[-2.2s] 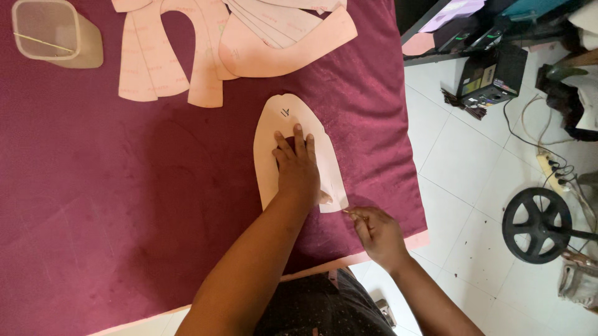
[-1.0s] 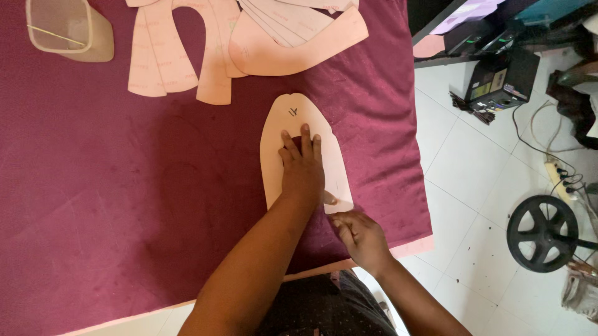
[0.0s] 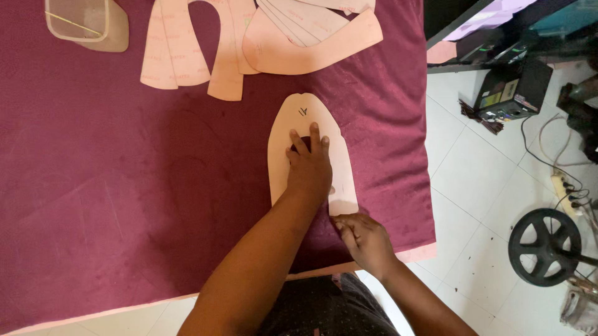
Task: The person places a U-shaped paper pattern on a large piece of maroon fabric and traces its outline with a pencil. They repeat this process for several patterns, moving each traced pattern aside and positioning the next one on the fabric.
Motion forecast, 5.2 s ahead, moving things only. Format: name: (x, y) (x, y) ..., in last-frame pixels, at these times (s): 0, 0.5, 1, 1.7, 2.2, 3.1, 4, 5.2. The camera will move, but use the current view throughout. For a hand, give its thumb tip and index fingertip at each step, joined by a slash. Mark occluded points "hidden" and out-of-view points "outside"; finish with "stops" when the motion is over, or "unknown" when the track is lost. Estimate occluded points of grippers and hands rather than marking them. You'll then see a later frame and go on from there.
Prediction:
thin marking pencil: (335, 219) (333, 215) (335, 199) (335, 180) (330, 148) (320, 140) (321, 138) (298, 156)
left hand: (331, 190)/(324, 137) (319, 166)/(324, 136) (308, 156)/(322, 137) (300, 159)/(313, 141) (297, 153)/(304, 135) (287, 157)/(294, 141) (284, 162)/(296, 138) (285, 164)/(291, 143)
right hand: (343, 226)/(339, 220) (340, 219)/(337, 214) (339, 201)/(338, 197) (340, 180)/(338, 176) (336, 151)/(337, 147) (327, 140)/(326, 136) (325, 138)/(324, 135) (304, 162)/(301, 156)

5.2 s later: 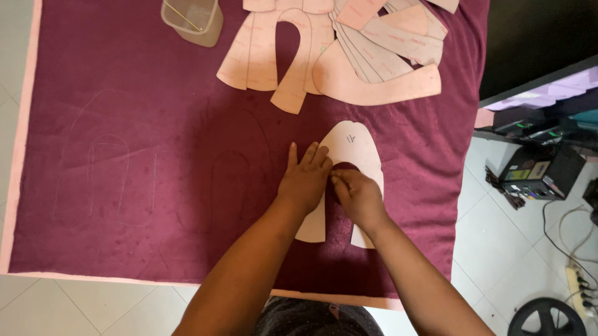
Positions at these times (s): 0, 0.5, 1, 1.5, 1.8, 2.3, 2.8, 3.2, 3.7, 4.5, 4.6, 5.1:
thin marking pencil: (332, 175) (330, 186) (328, 192) (331, 241) (332, 241) (327, 240) (313, 241) (307, 241) (314, 242) (302, 240) (303, 237) (322, 243)
left hand: (316, 179)/(327, 161) (311, 217)/(325, 163) (307, 227)/(325, 163) (310, 224)/(327, 161) (311, 225)/(327, 161) (311, 224)/(327, 160) (311, 225)/(327, 161) (313, 224)/(328, 161) (313, 225)/(329, 162) (313, 222)/(328, 164) (313, 220)/(329, 162) (313, 225)/(328, 163)
right hand: (336, 182)/(334, 176) (333, 192)/(332, 188) (334, 204)/(328, 199) (341, 246)/(335, 238) (341, 248)/(335, 241) (333, 249)/(328, 241) (325, 250)/(318, 246) (320, 249)/(314, 246) (324, 250)/(320, 245) (307, 246)/(305, 243) (309, 248)/(305, 243) (332, 251)/(326, 246)

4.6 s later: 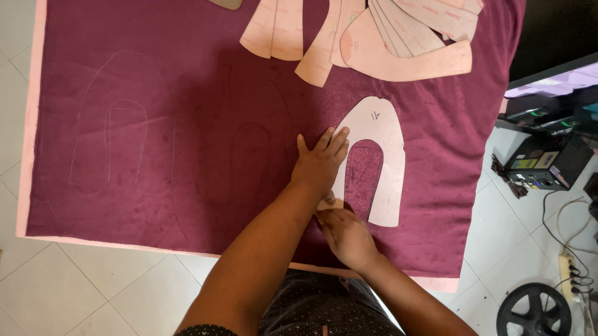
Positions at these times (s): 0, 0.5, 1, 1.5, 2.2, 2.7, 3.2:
thin marking pencil: (318, 214) (334, 221) (346, 209) (347, 178) (319, 198) (319, 198) (335, 148)
left hand: (328, 198)/(347, 140) (328, 203)/(346, 141) (328, 201)/(344, 141) (326, 199)/(343, 146) (355, 229)/(355, 211) (353, 227)/(353, 206) (343, 209)/(335, 194)
right hand: (323, 225)/(320, 220) (344, 229)/(338, 224) (348, 209)/(348, 207) (355, 187)/(351, 180) (328, 199)/(323, 194) (326, 199)/(321, 197) (342, 148)/(342, 146)

